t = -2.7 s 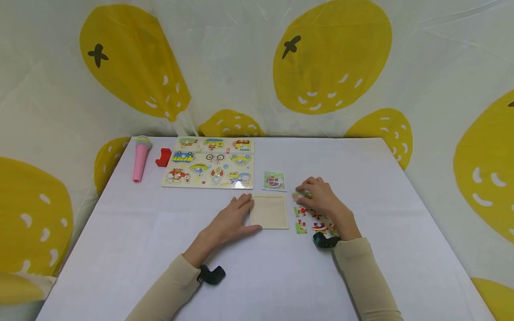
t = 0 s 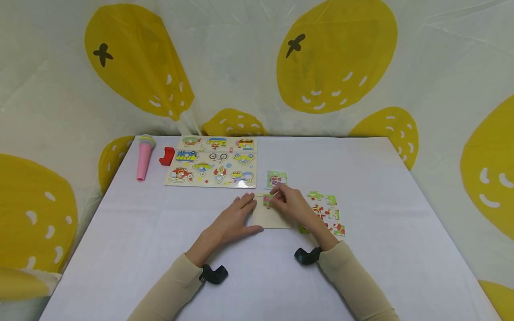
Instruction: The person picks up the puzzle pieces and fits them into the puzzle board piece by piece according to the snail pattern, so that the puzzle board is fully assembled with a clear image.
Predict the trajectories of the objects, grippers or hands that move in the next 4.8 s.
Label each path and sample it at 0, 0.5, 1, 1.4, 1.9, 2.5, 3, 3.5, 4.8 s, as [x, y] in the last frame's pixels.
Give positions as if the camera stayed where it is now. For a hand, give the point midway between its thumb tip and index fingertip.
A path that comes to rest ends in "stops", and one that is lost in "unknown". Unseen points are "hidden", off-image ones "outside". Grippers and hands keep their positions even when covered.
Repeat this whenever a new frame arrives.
right hand: [275, 198] [270, 199] [269, 200] [269, 202] [269, 201] [276, 193] [296, 184] [312, 184] [321, 196]

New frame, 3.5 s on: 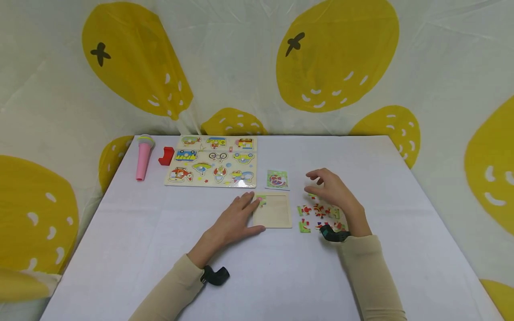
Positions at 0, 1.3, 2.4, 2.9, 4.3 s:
green edge puzzle piece with red tab: [312, 196] [316, 194] [299, 191] [284, 194] [269, 200]
right hand: [312, 183] [321, 195] [309, 189] [294, 192] [277, 200]

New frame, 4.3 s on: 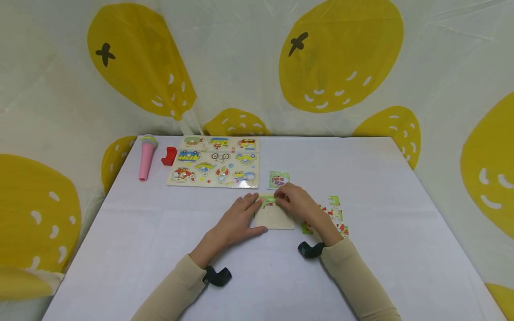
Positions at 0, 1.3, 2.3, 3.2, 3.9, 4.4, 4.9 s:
left hand: [268, 215] [272, 215] [279, 216] stops
right hand: [280, 200] [278, 203] [282, 200] [318, 187] [337, 197] [342, 202] [343, 201]

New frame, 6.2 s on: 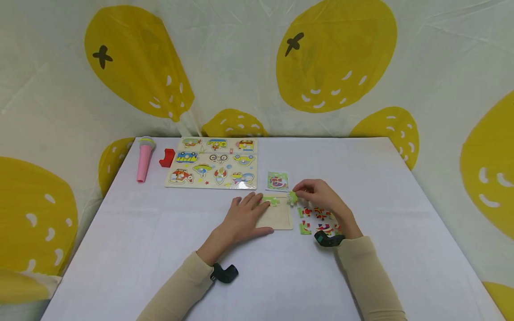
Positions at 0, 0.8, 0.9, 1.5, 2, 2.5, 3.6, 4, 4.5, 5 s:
light green corner puzzle piece: [292, 198] [282, 201] stops
right hand: [301, 194] [289, 197] [288, 198] [285, 203] [286, 203] [285, 203] [305, 207] [310, 211] [311, 213] [311, 207]

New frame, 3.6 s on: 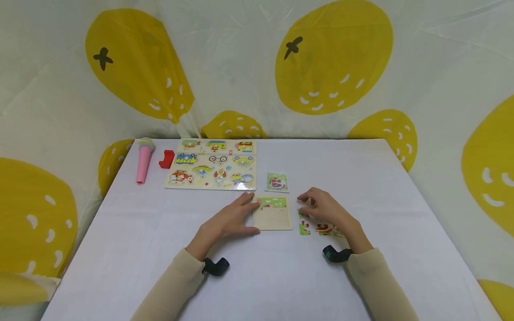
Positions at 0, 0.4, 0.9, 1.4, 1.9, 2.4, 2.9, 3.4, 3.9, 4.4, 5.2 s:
green and red edge puzzle piece: [304, 213] [304, 213] [304, 212] [302, 208] [290, 205] [270, 210] [263, 213] stops
right hand: [304, 207] [310, 211] [310, 212] [310, 206] [299, 204] [280, 208] [271, 212] [269, 212] [268, 214] [268, 215] [278, 210]

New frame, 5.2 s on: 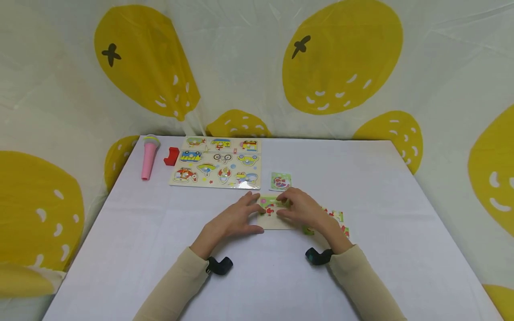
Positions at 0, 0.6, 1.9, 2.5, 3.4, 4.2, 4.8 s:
red patterned center puzzle piece: hidden hidden [323, 211] [317, 208] [286, 208] [276, 211] [275, 211]
right hand: [282, 209] [305, 206] [327, 212] [321, 204] [293, 205] [282, 208] [280, 212]

